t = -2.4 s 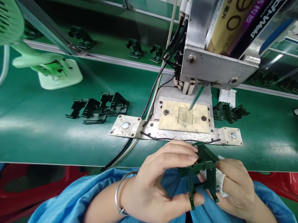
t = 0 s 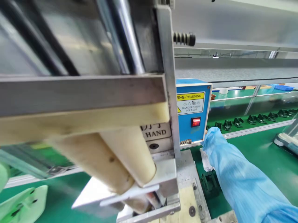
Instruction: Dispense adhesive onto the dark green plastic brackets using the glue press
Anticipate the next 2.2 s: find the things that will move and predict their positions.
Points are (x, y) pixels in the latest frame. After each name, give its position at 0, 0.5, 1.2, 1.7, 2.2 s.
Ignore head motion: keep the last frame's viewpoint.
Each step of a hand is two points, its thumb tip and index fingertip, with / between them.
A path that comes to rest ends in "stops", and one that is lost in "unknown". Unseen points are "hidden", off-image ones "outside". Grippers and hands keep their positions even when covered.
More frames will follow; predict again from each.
dark green plastic bracket: hidden hidden outside outside (172, 213)

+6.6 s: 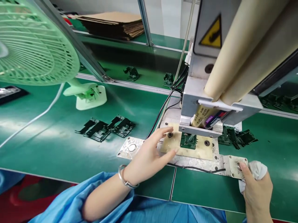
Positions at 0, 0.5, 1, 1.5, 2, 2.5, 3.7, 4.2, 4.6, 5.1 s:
white wiping cloth: (257, 170) (256, 170) (267, 175) outside outside outside hidden hidden (251, 152) (251, 187)
dark green plastic bracket: (189, 141) (189, 137) (176, 188) outside outside (199, 217) hidden hidden hidden hidden
dark green plastic bracket: hidden hidden hidden hidden hidden hidden hidden hidden (228, 165) (186, 152)
left hand: (175, 146)/(174, 129) (193, 144)/(190, 134) (184, 162)/(189, 179) outside outside/(199, 215) outside/(193, 205) unknown
right hand: (239, 161)/(247, 166) (239, 162)/(248, 167) (259, 171)/(256, 175) unknown

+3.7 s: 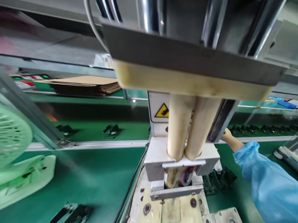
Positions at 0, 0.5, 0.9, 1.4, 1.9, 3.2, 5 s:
white wiping cloth: hidden hidden (235, 203) outside outside hidden (253, 218)
dark green plastic bracket: hidden hidden outside outside (175, 208) stops

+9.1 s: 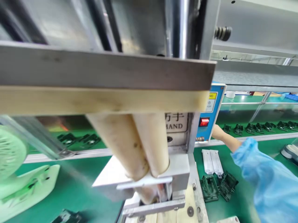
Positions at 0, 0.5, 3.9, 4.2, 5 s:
dark green plastic bracket: hidden outside (172, 213) stops

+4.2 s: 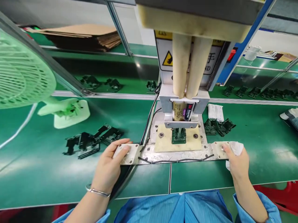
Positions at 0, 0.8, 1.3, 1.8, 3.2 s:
white wiping cloth: (236, 149) (239, 149) (238, 149) (238, 149) (205, 204)
dark green plastic bracket: (179, 136) (179, 136) (179, 136) (179, 136) outside
left hand: (131, 144)/(129, 141) (132, 144)/(129, 142) (130, 144)/(130, 142) (177, 146)/(168, 122) (184, 198)/(205, 206)
right hand: (223, 144)/(228, 144) (225, 144)/(231, 144) (224, 145)/(231, 145) (224, 145)/(230, 145) outside/(203, 220)

